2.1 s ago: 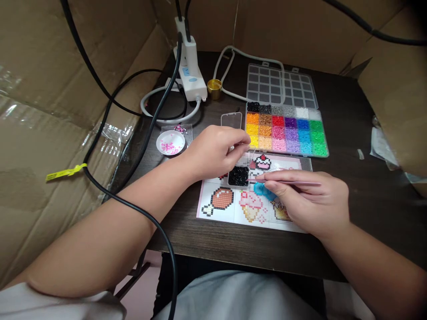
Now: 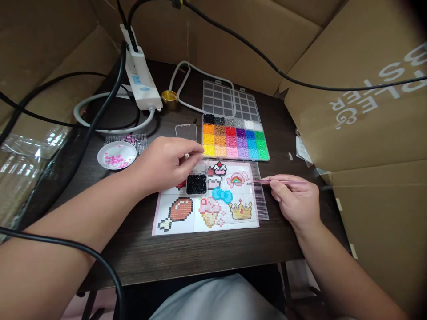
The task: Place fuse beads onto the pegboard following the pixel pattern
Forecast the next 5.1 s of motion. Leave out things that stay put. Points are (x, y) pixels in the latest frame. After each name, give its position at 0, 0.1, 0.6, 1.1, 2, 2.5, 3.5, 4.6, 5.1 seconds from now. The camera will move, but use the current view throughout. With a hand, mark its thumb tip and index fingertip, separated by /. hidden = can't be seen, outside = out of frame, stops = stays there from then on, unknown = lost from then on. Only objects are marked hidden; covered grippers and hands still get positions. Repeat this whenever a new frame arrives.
pink tweezers: (279, 181) (279, 182) (283, 181) (264, 160) (236, 185) (234, 182) (234, 182) (225, 182) (226, 181)
right hand: (269, 180)/(264, 181) (268, 180)/(264, 180) (272, 179)/(268, 178) (251, 162)/(249, 159) (221, 186)/(216, 188) (220, 187)/(216, 188) (218, 187)/(216, 186) (211, 185)/(207, 184) (212, 184)/(210, 183)

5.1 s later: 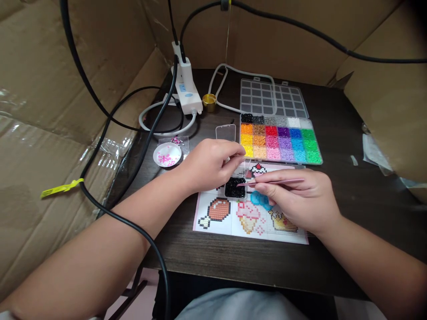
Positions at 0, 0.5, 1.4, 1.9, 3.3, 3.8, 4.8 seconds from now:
pink tweezers: (271, 182) (269, 183) (370, 142) (369, 192) (344, 195) stops
right hand: (254, 185)/(251, 183) (253, 186)/(250, 184) (349, 138)/(347, 138) (352, 186)/(350, 185) (325, 191)/(325, 188) (325, 192)/(324, 188) (326, 192)/(328, 186)

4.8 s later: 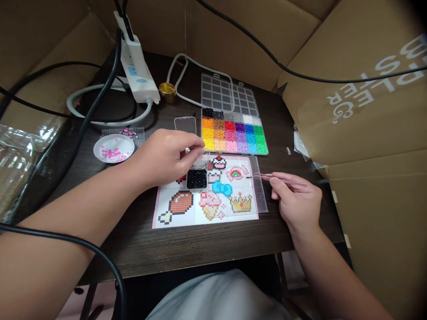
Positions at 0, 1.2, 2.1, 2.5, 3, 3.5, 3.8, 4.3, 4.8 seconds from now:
pink tweezers: (280, 179) (280, 180) (300, 166) (256, 157) (233, 171) (231, 169) stops
right hand: (269, 178)/(271, 173) (270, 178)/(270, 175) (289, 163)/(289, 162) (234, 156)/(237, 152) (218, 172)/(215, 171) stops

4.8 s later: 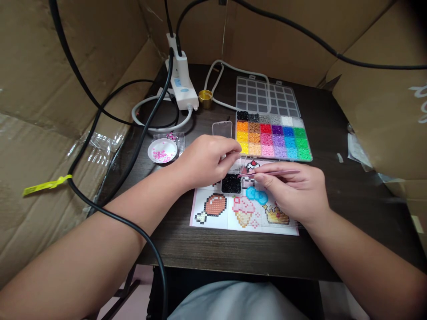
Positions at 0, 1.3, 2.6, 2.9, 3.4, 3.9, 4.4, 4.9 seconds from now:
pink tweezers: (270, 172) (352, 188) (298, 183) (299, 183) (333, 183) (340, 190) (336, 191) (335, 190)
right hand: (255, 174)/(253, 173) (332, 182)/(330, 180) (281, 182)/(279, 181) (281, 182)/(278, 180) (314, 178)/(311, 176) (324, 184)/(320, 183) (319, 184)/(316, 183) (321, 184)/(316, 184)

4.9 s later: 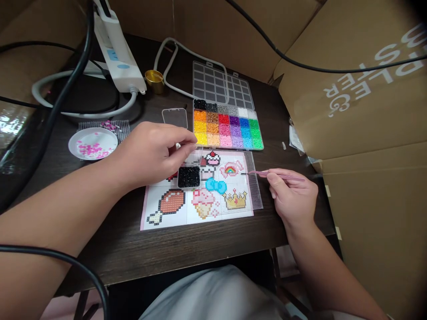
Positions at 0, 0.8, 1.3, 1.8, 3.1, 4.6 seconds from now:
pink tweezers: (278, 175) (277, 175) (282, 175) (280, 168) (294, 143) (240, 170)
right hand: (267, 172)/(265, 172) (267, 172)/(265, 172) (271, 171)/(268, 171) (272, 162)/(270, 164) (275, 143)/(275, 144) (220, 173)/(217, 171)

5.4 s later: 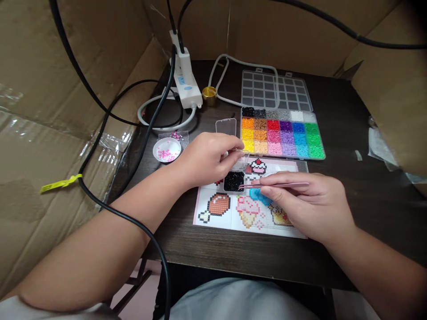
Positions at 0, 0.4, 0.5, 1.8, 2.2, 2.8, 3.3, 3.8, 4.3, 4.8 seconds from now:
pink tweezers: (275, 185) (273, 185) (271, 184) hidden (374, 200) (350, 200) (344, 197) (344, 197) (346, 198) (350, 195)

